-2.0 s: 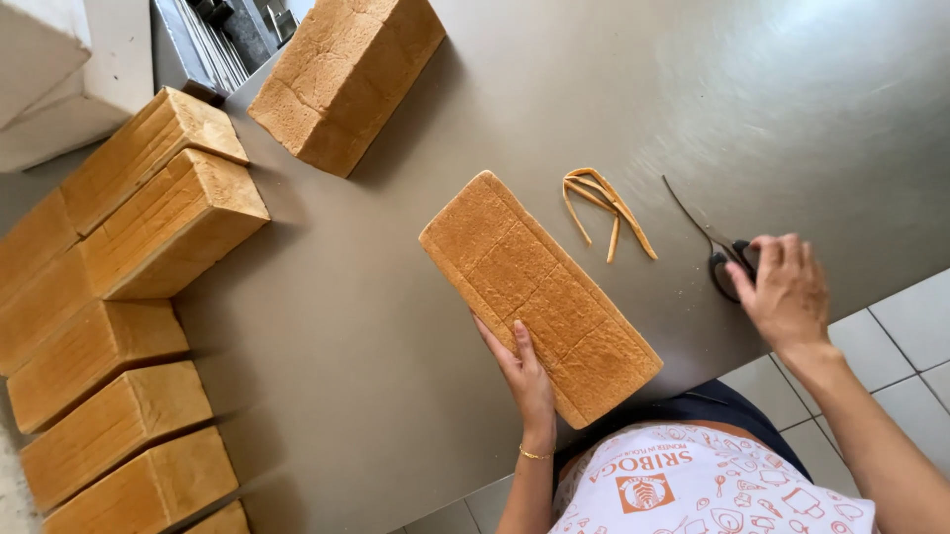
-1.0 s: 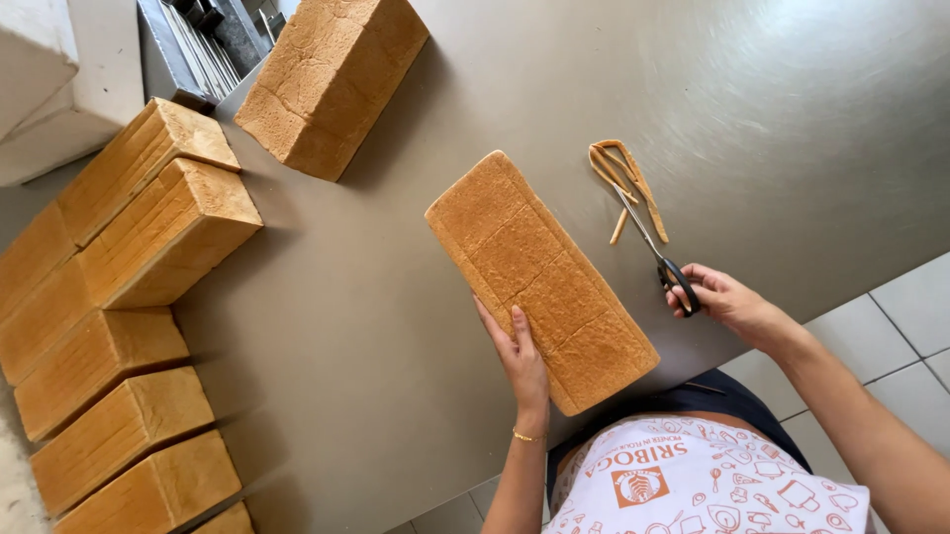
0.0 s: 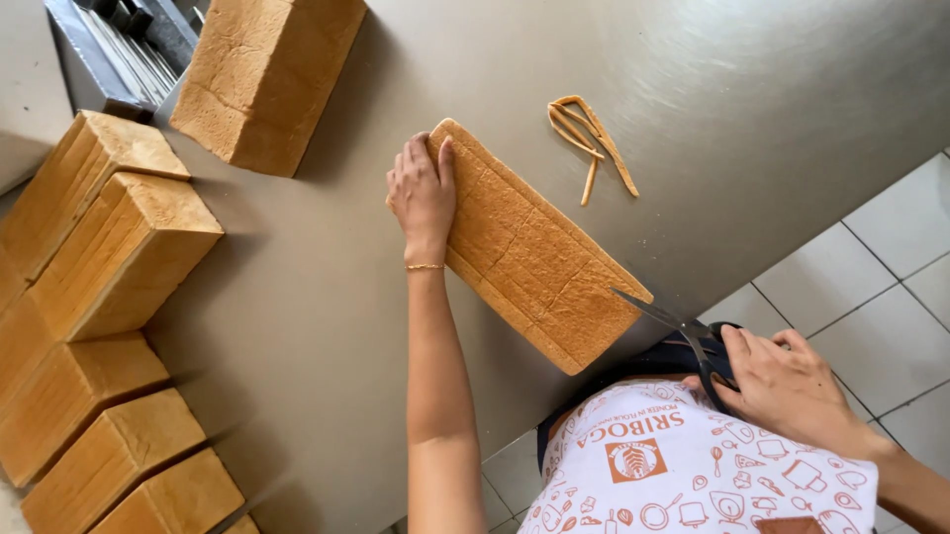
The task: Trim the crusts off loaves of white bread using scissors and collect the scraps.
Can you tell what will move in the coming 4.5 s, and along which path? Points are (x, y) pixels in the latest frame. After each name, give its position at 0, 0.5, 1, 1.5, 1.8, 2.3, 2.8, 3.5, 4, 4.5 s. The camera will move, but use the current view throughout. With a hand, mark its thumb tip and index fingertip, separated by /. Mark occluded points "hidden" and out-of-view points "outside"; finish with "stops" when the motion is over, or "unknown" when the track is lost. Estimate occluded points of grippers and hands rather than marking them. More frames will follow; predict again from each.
black-handled scissors: (689, 332) (682, 331) (676, 325) (668, 319) (661, 314) (646, 297) (634, 287) (618, 276) (607, 265) (597, 252)
right hand: (688, 388)/(731, 350) (694, 384)/(735, 369) (689, 378)/(735, 368) (678, 370)/(720, 358) (670, 364)/(711, 351) (651, 346)/(694, 333) (638, 336)/(685, 330) (621, 321)/(661, 311) (613, 313)/(661, 304) (597, 300)/(650, 285)

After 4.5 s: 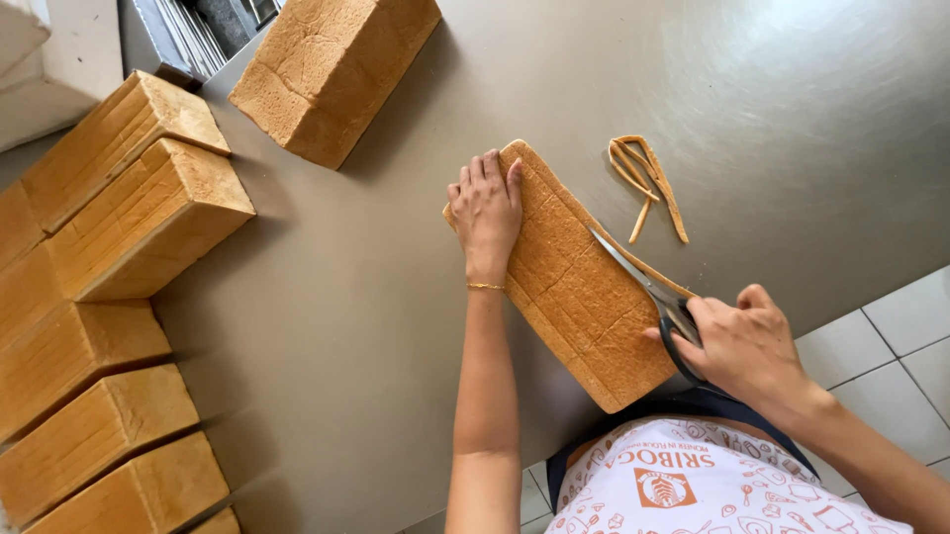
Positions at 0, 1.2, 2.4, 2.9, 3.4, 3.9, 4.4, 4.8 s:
rectangular loaf of bread: (570, 276) (574, 277) (582, 297) stops
black-handled scissors: (652, 289) (626, 261) (622, 267) (613, 255) (600, 239) (592, 232) (585, 226) (578, 217)
left hand: (518, 163)/(493, 153) (523, 160)/(500, 155) (527, 183)/(512, 175) stops
right hand: (648, 338)/(701, 330) (639, 305)/(668, 291) (632, 314)/(665, 301) (623, 298)/(654, 292) (603, 281)/(643, 269) (600, 275)/(635, 262) (597, 266)/(630, 260) (589, 258)/(622, 249)

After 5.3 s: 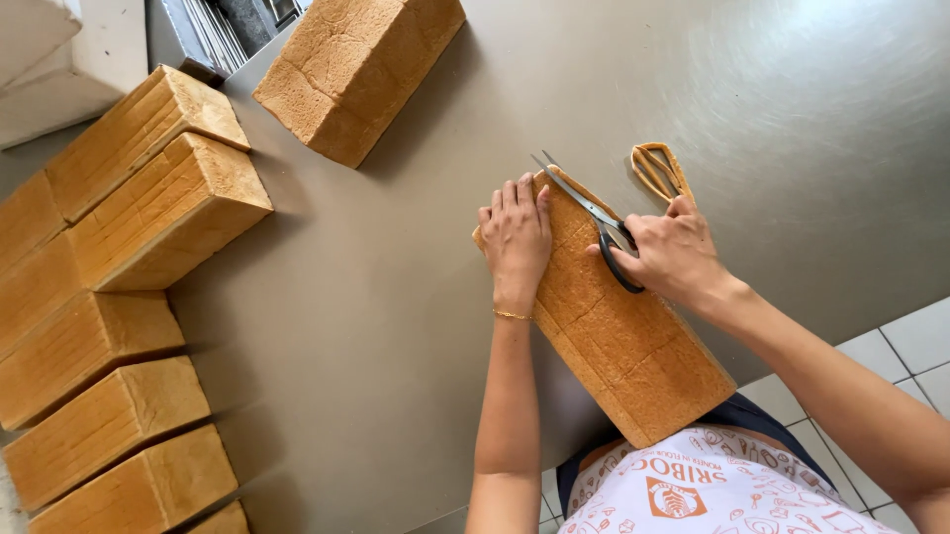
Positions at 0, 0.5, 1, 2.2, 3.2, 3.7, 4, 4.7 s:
rectangular loaf of bread: (600, 307) (598, 308) (597, 309) (599, 307) (600, 307) (599, 311) (549, 384) (518, 346)
black-handled scissors: (597, 215) (589, 205) (590, 206) (591, 205) (592, 208) (778, 304) (717, 367) (676, 215)
left hand: (549, 188)/(532, 181) (549, 190)/(532, 180) (549, 188)/(531, 180) (548, 188)/(531, 178) (547, 187)/(532, 178) (531, 200)/(513, 187) (431, 344)/(415, 336) (418, 415)/(396, 387)
right hand: (604, 251)/(640, 247) (596, 245)/(636, 239) (595, 245)/(634, 241) (595, 243)/(634, 235) (603, 240)/(635, 233) (772, 348)/(761, 359) (727, 411)/(732, 419) (658, 255)/(648, 259)

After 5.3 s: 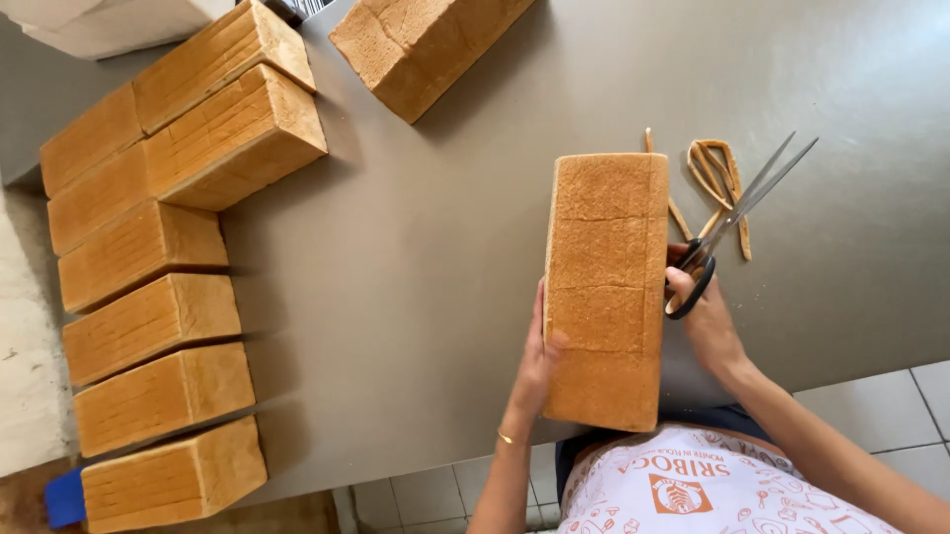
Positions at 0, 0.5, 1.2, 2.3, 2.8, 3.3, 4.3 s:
rectangular loaf of bread: (606, 289) (580, 289) (609, 252) (601, 258) stops
black-handled scissors: (721, 227) (691, 269) (748, 382) (731, 379) (731, 367) (727, 357) (714, 335)
long thin crust strip: (684, 227) (681, 220) (703, 215) stops
left hand: (557, 337)/(538, 282) (574, 339)/(521, 301) (588, 146)/(561, 108) (573, 137)/(561, 115) stops
right hand: (671, 270)/(671, 250) (685, 295)/(693, 307) (743, 426)/(781, 421) (727, 425)/(777, 425) (724, 417)/(777, 423) (721, 406)/(768, 417) (711, 372)/(756, 381)

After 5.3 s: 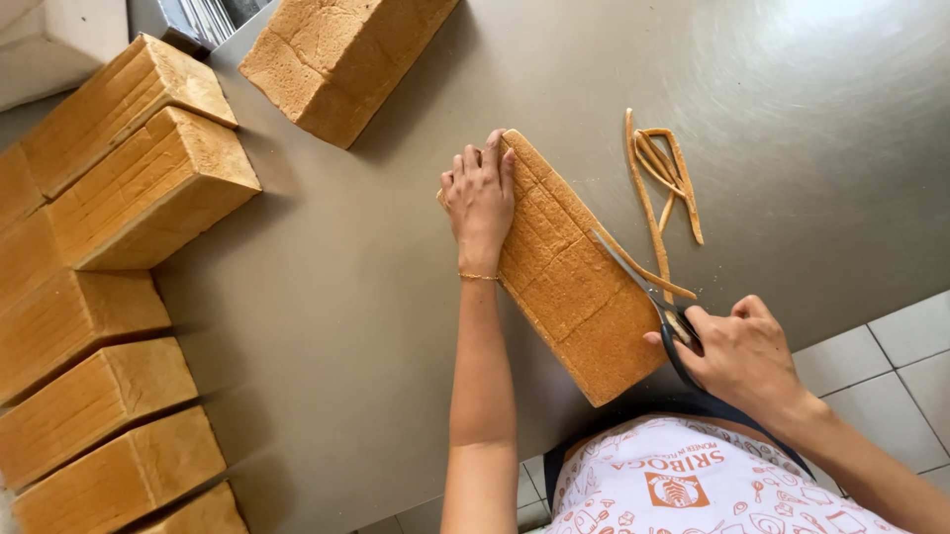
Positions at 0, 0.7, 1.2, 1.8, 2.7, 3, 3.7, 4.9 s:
black-handled scissors: (656, 298) (642, 280) (634, 269) (627, 261) (606, 232) (603, 233) (586, 216) (560, 188)
right hand: (649, 346)/(698, 345) (632, 325)/(685, 317) (636, 314)/(662, 315) (624, 300)/(673, 300) (610, 274)/(640, 267) (609, 272)/(641, 269) (591, 254)/(629, 246) (566, 223)/(602, 218)

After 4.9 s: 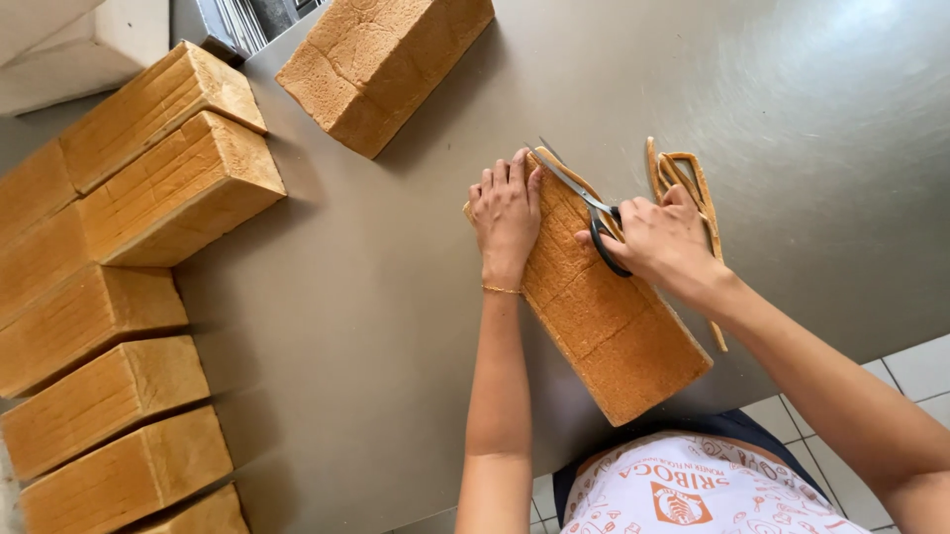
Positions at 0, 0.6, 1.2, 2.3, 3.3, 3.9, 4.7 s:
rectangular loaf of bread: (585, 286) (585, 288) (584, 288) (574, 317) (567, 406) (329, 326) (214, 283)
black-handled scissors: (591, 202) (583, 193) (578, 186) (670, 269) (825, 275) hidden hidden
long thin crust strip: (589, 190) (589, 190) (589, 190) (612, 213) (642, 217) hidden hidden
left hand: (540, 170)/(525, 153) (541, 172)/(526, 153) (540, 171)/(524, 155) (493, 218)/(475, 201) (427, 450)/(408, 427) (312, 359)/(334, 334) (208, 353)/(229, 360)
right hand: (594, 237)/(629, 234) (582, 229)/(620, 223) (580, 222)/(626, 216) (683, 277)/(682, 305) (707, 417)/(701, 350) (403, 326)/(422, 283) (274, 199)/(280, 196)

